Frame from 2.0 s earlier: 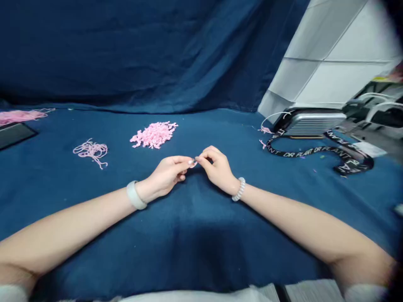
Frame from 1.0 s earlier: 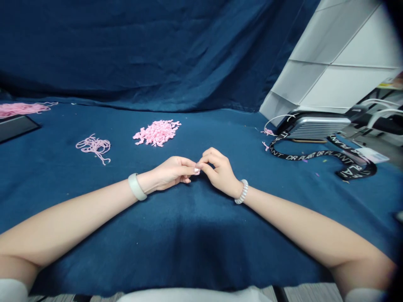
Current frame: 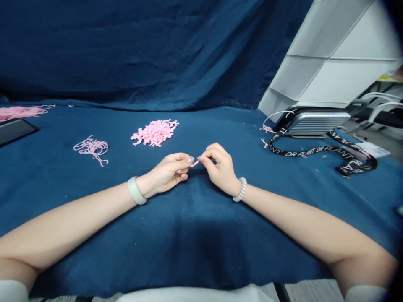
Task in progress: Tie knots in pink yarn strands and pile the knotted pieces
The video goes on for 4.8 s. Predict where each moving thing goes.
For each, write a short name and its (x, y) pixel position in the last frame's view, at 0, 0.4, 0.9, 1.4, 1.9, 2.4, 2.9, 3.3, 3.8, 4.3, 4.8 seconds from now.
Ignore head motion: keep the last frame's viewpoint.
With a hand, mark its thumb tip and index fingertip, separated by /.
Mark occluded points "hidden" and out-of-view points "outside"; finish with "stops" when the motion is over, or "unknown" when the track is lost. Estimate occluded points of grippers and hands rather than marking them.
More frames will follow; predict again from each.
pink yarn strand: (195, 163) (196, 169) (197, 173) (197, 173) (196, 169) (194, 163) (192, 163) (192, 166) (193, 169) stops
left hand: (195, 162)/(192, 164) (199, 171)/(199, 171) (201, 175)/(195, 175) (199, 175)/(193, 173) (197, 167)/(192, 169) (193, 163)/(191, 163) (193, 162)/(191, 164) (194, 163)/(190, 166) (196, 167)/(190, 169) (197, 169)/(191, 171) (197, 170)/(192, 172)
right hand: (201, 156)/(202, 163) (200, 162)/(198, 168) (194, 163)/(197, 162) (192, 162)/(197, 179) (193, 163)/(198, 172) (196, 161)/(199, 167) (197, 164)/(196, 169) (198, 171)/(197, 171) (197, 166)/(194, 166) (198, 171)/(193, 172) (198, 173)/(196, 175)

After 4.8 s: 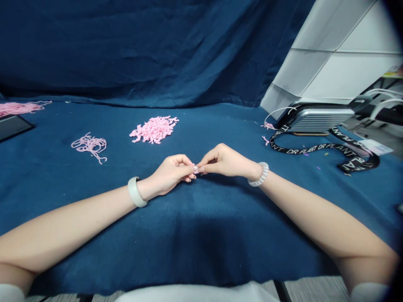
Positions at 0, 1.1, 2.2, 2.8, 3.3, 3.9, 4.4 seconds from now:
pink yarn strand: (196, 169) (197, 170) (196, 160) (196, 159) (197, 161) stops
left hand: (198, 168)/(193, 170) (189, 159)/(188, 155) (189, 158)/(191, 157) (195, 158)/(193, 161) (197, 163)/(196, 164) (196, 163)/(193, 166) (196, 161)/(194, 168)
right hand: (199, 171)/(196, 173) (200, 170)/(194, 173) (198, 158)/(195, 162) (195, 159)/(196, 161) (195, 163)/(197, 162) (197, 166)/(198, 165) (198, 166)/(198, 163)

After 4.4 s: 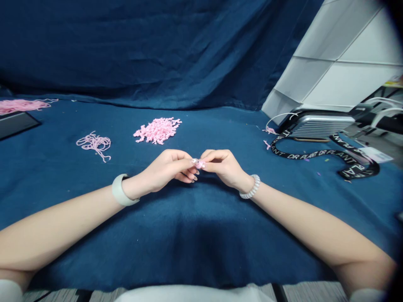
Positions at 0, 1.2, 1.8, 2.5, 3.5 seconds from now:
left hand: (200, 162)/(197, 169) (189, 164)/(191, 166) (198, 163)/(194, 168) (197, 160)/(198, 167) (191, 153)/(195, 168)
right hand: (201, 167)/(202, 164) (199, 166)/(200, 165) (200, 165)/(196, 159) (196, 161)/(200, 169) (200, 159)/(200, 162)

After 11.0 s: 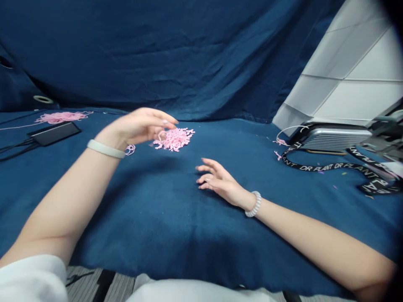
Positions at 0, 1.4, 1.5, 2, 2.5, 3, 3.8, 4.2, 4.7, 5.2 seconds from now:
pink yarn strand: hidden (202, 155) (198, 154) (188, 156) (185, 171) (189, 164) (195, 164) (194, 175) (192, 175) (199, 176)
right hand: (206, 181)/(202, 160) (214, 165)/(215, 171) (210, 168)/(210, 175) (202, 191)/(193, 178) (205, 206)/(188, 204) (213, 184)/(204, 185) (212, 170)/(205, 175) (217, 162)/(210, 160) (218, 162)/(212, 158) (213, 166)/(211, 169)

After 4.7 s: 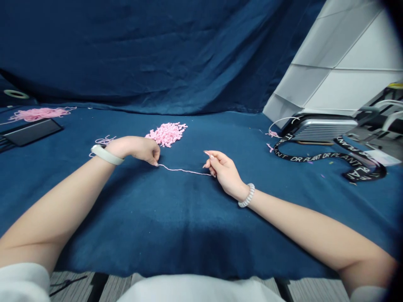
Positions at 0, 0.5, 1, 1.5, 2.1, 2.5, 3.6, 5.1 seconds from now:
pink yarn strand: (184, 170) (191, 171) (193, 176) (201, 167) (200, 165) (204, 166) (201, 170) (203, 172)
left hand: (155, 164)/(156, 162) (177, 164)/(176, 164) (194, 171)/(192, 173) (200, 161)/(204, 155) (199, 156)/(198, 160) (202, 162)/(203, 160) (203, 164)/(205, 162) (205, 168)/(203, 173)
right hand: (209, 156)/(204, 153) (204, 160)/(202, 164) (195, 176)/(192, 178) (202, 163)/(201, 169) (203, 159)/(204, 166) (209, 155)/(208, 162) (202, 159)/(206, 172) (203, 160)/(201, 164)

